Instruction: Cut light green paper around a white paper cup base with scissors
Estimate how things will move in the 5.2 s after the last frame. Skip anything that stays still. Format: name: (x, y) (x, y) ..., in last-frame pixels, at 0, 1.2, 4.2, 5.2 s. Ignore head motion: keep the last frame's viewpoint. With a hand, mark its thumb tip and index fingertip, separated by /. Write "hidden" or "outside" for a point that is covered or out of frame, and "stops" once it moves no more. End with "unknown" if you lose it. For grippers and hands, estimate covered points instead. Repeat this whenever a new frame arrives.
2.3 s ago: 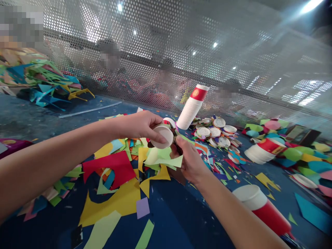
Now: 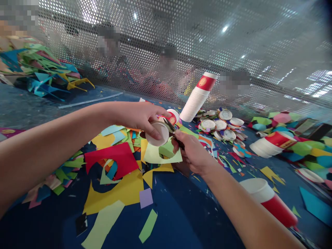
small dark scissors: (174, 133) hidden (172, 146) (195, 130)
white cup base backed with a green paper circle: (157, 133) (174, 204) (165, 220) (165, 220)
light green paper sheet with a round cutout: (162, 152) (162, 145) (156, 143) (170, 113)
left hand: (160, 138)/(170, 126) (172, 212)/(172, 203) (158, 136)/(147, 129) (171, 106)/(169, 104)
right hand: (172, 129)/(174, 147) (173, 138)/(174, 135) (173, 150)/(179, 149) (196, 127)/(197, 136)

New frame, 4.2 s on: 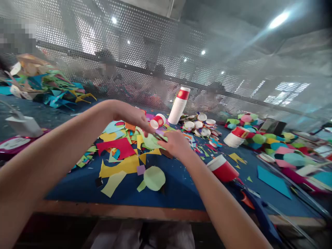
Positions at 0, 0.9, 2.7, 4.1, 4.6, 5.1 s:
small dark scissors: (160, 138) (175, 125) (168, 127) stops
light green paper sheet with a round cutout: (149, 139) (159, 117) hidden (174, 110) (176, 109) (179, 115)
left hand: (149, 129)/(141, 126) (158, 110)/(157, 109) unknown
right hand: (161, 140)/(165, 140) (175, 123)/(176, 129) (167, 123)/(169, 140) (166, 124)/(170, 140) stops

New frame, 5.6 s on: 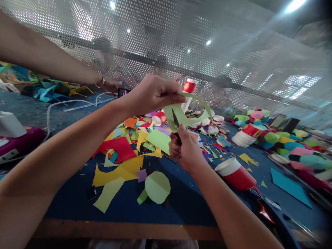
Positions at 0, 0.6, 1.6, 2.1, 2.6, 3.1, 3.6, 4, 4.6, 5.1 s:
small dark scissors: (176, 127) (179, 126) (185, 123) stops
light green paper sheet with a round cutout: (190, 109) (197, 105) (210, 102) (207, 103) (212, 103) (213, 103) (213, 104) (213, 103) (214, 104) (215, 99)
right hand: (176, 120)/(177, 142) (179, 120)/(179, 141) (189, 117)/(183, 139) (187, 118)/(184, 139) stops

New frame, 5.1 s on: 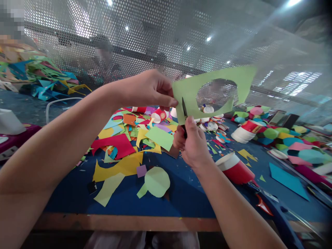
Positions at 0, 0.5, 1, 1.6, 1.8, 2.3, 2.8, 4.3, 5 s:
light green paper sheet with a round cutout: (213, 93) (213, 96) (213, 96) (213, 96) (213, 99) (211, 101) (211, 101) (206, 108) (206, 111)
left hand: (174, 105)/(176, 107) (175, 105)/(175, 108) (174, 105)/(174, 109) (174, 105)/(174, 109) (174, 108)/(172, 111) (176, 113)/(177, 117) (177, 115)/(178, 119) (179, 112)/(171, 122) (178, 115)/(172, 126)

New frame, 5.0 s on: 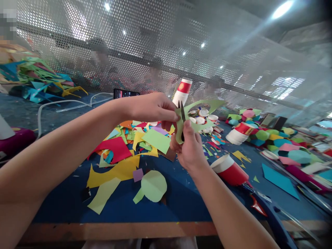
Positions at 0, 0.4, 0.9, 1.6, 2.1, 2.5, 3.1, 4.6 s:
small dark scissors: (183, 120) (183, 120) (186, 123) (185, 122) (184, 123) (174, 128) (164, 130) (155, 134)
light green paper sheet with a round cutout: (201, 114) (202, 157) stops
narrow light green paper strip: (179, 127) (179, 126) (150, 74) (173, 126) (162, 130) (153, 135) (149, 127) (150, 128)
left hand: (174, 119)/(168, 129) (174, 119)/(170, 130) (144, 75)/(146, 79) (174, 120)/(170, 118) (154, 130)/(152, 128) (146, 140)/(147, 135) (143, 130)/(140, 127) (146, 135)/(143, 136)
right hand: (181, 117)/(179, 137) (184, 116)/(179, 136) (189, 110)/(181, 129) (172, 127)/(181, 127) (169, 128)/(176, 131) (160, 134)/(168, 136) (158, 127)/(161, 139) (152, 132)/(162, 145)

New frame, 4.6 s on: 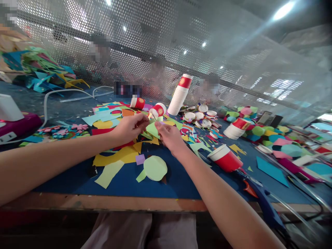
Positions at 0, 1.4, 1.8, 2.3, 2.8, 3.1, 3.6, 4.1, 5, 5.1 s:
left hand: (149, 124)/(146, 125) (144, 123)/(144, 125) (145, 124)/(144, 125) (145, 123)/(143, 125) (141, 117)/(143, 120) (147, 120)/(145, 124) (149, 123)/(146, 127) (150, 124)/(147, 127) (143, 120)/(148, 112) (144, 121)/(148, 111)
right hand: (154, 120)/(163, 134) (155, 119)/(168, 132) (156, 118)/(168, 132) (157, 118)/(169, 133) (154, 121)/(162, 136) (151, 123)/(163, 137) (150, 124)/(162, 137) (152, 123)/(163, 136) (149, 124)/(164, 137) (148, 125)/(163, 138)

